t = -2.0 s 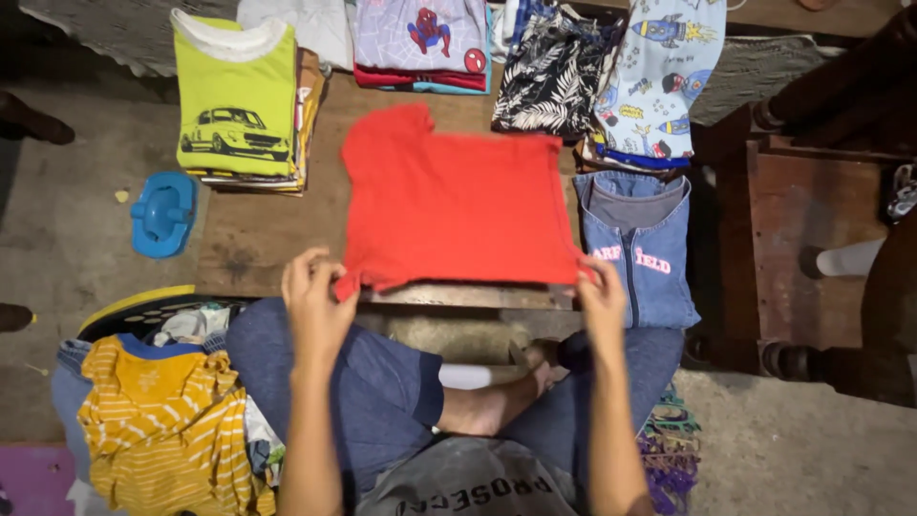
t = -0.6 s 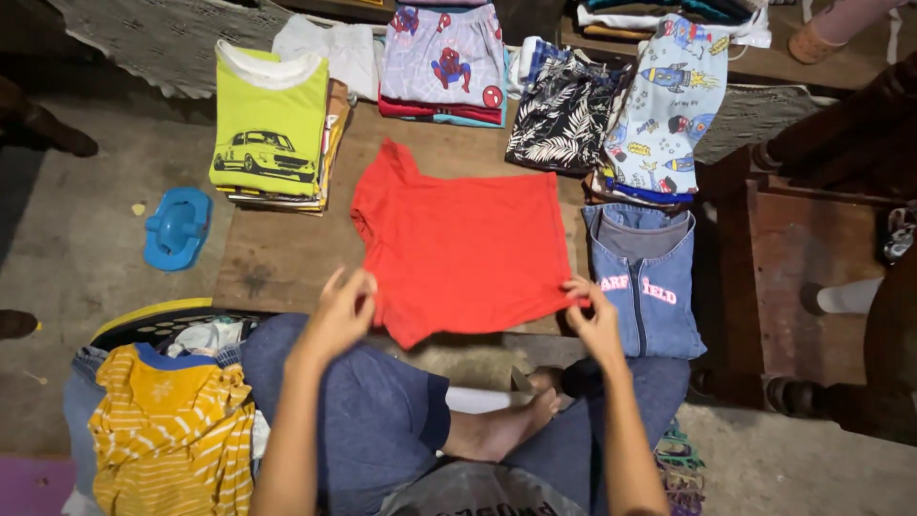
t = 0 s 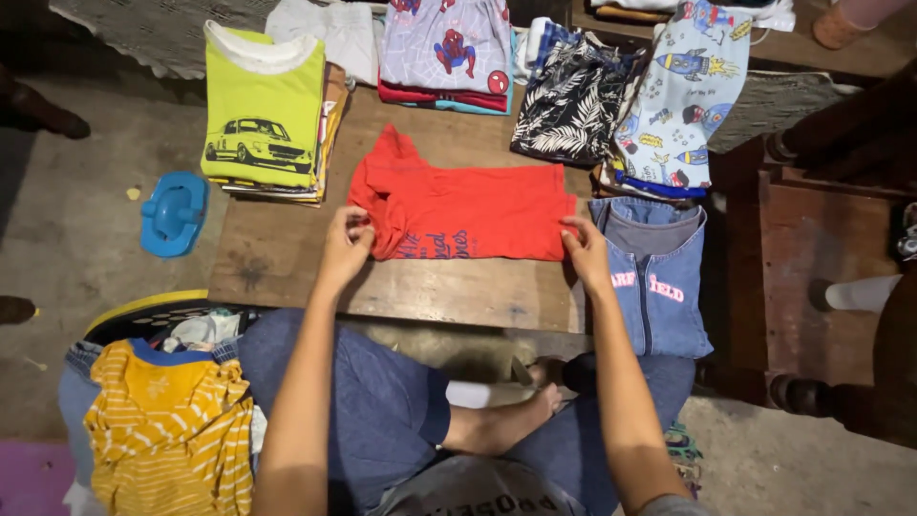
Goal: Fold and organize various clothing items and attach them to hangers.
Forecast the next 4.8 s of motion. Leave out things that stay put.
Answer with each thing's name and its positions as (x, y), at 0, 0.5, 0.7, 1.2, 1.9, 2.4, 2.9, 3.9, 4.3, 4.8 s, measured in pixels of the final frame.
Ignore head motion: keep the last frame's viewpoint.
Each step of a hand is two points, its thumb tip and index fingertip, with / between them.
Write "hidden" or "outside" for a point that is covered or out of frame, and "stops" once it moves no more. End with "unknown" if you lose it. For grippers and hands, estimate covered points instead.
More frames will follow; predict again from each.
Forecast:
red t-shirt: (458, 211) (460, 210) (465, 210) (464, 212) (455, 213) (454, 190) (456, 180) (460, 213) (456, 206) (450, 223)
left hand: (373, 226)/(368, 215) (394, 251)/(380, 241) (371, 231)/(369, 230) (380, 241)/(368, 226) (337, 222)/(335, 208) (324, 145)/(321, 146) (316, 230)/(322, 215) (354, 237)/(351, 233) (339, 231)/(341, 234) (332, 273)/(329, 268)
right hand: (562, 232)/(567, 215) (562, 240)/(558, 233) (565, 244)/(560, 239) (566, 246)/(560, 240) (569, 240)/(563, 235) (583, 178)/(577, 173) (584, 235)/(582, 227) (578, 235)/(590, 234) (565, 241)/(572, 222) (551, 273)/(551, 263)

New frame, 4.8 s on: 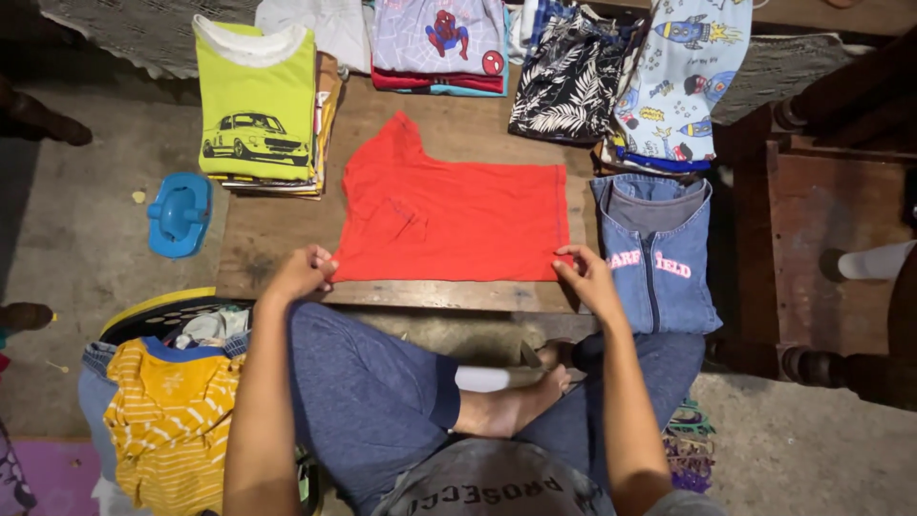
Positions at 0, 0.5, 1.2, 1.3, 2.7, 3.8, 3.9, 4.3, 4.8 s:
red t-shirt: (453, 215) (464, 222) (473, 230) (473, 232) (475, 227) stops
left hand: (335, 267)/(332, 262) (333, 260)/(325, 249) (391, 242)/(384, 224) (393, 226)/(389, 210) (381, 255)/(375, 232) (375, 212)/(359, 208) (369, 210)/(354, 203) (371, 219)/(354, 201) (358, 207)/(342, 199)
right hand: (558, 264)/(557, 254) (569, 286)/(572, 258) (473, 246)/(476, 228) (444, 235)/(445, 218) (434, 287)/(427, 251) (531, 253)/(541, 236) stops

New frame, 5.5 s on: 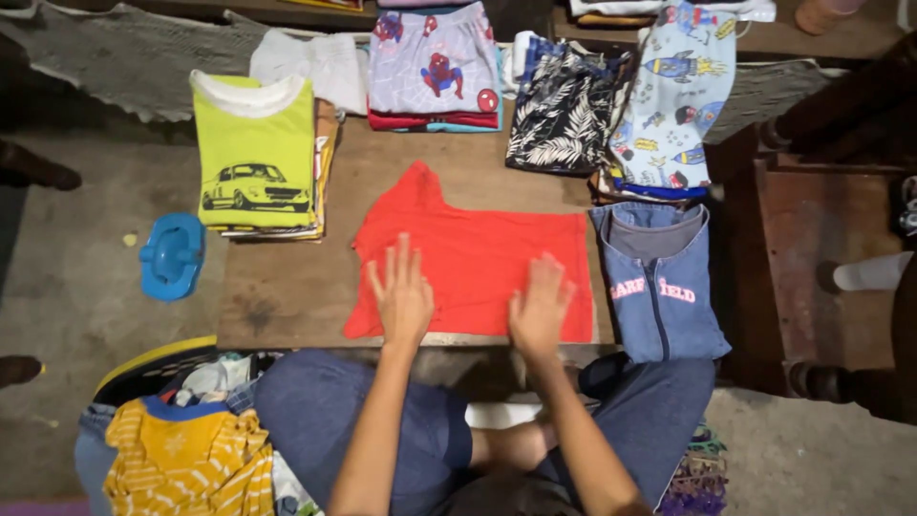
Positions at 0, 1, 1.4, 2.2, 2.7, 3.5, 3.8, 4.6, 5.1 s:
red t-shirt: (473, 268) (473, 268) (485, 276) (481, 282) (479, 282) (481, 279) (489, 284) (475, 310) (477, 317)
left hand: (421, 282)/(406, 247) (424, 266)/(393, 238) (421, 231)/(417, 207) (426, 236)/(409, 206) (422, 241)/(408, 203) (396, 218)/(376, 194) (381, 215)/(381, 211) (358, 301)/(367, 296) (361, 270)/(339, 260)
right hand: (518, 293)/(540, 259) (546, 260)/(568, 232) (450, 200)/(452, 183) (439, 200)/(447, 197) (435, 213)/(426, 199) (577, 231)/(576, 210) (579, 241)/(585, 232) (589, 302)/(586, 286) (543, 292)/(545, 268)

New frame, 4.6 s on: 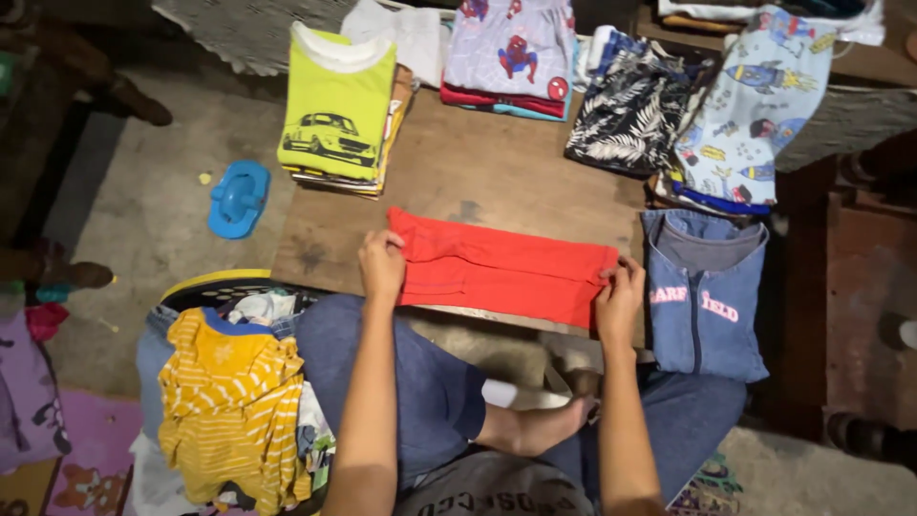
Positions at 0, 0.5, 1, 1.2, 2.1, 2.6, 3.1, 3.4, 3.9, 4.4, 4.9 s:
left hand: (391, 246)/(400, 243) (398, 220)/(379, 207) (378, 217)/(374, 221) (385, 216)/(372, 216) (472, 269)/(473, 237) (437, 257)/(435, 225) (428, 263)/(433, 250) (426, 258)/(426, 249) (430, 236)/(425, 233) (426, 229)/(410, 222) (455, 263)/(450, 226)
right hand: (611, 284)/(610, 267) (566, 267)/(573, 243) (564, 265)/(572, 241) (565, 264)/(573, 243) (520, 268)/(538, 237) (524, 274)/(525, 245) (465, 274)/(466, 267) (467, 278)/(460, 272) (459, 258)/(470, 252) (468, 243)/(477, 228) (538, 267)/(564, 238)

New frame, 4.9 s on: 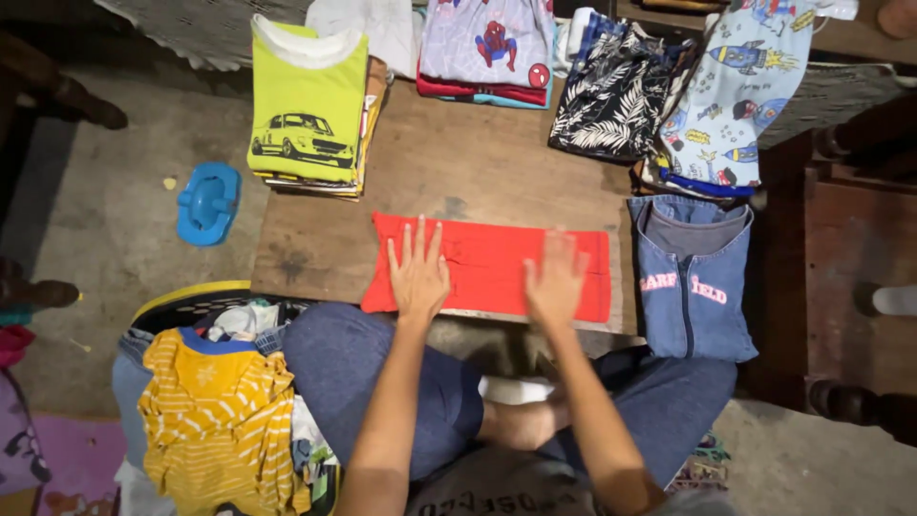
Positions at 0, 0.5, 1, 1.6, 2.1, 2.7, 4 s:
red t-shirt: (489, 268) (493, 271) (527, 286) (523, 274) (517, 271) (519, 272) (549, 231)
left hand: (443, 258)/(436, 221) (440, 253)/(407, 219) (526, 290)/(512, 250) (482, 249)/(489, 244) (478, 238)/(468, 230) (519, 262)/(520, 231) (445, 275)/(459, 269)
right hand: (527, 259)/(553, 228) (587, 261)/(615, 262) (631, 270)/(653, 266) (499, 302)/(506, 280) (532, 268)/(555, 241) (521, 267)/(536, 236) (515, 276)/(517, 251)

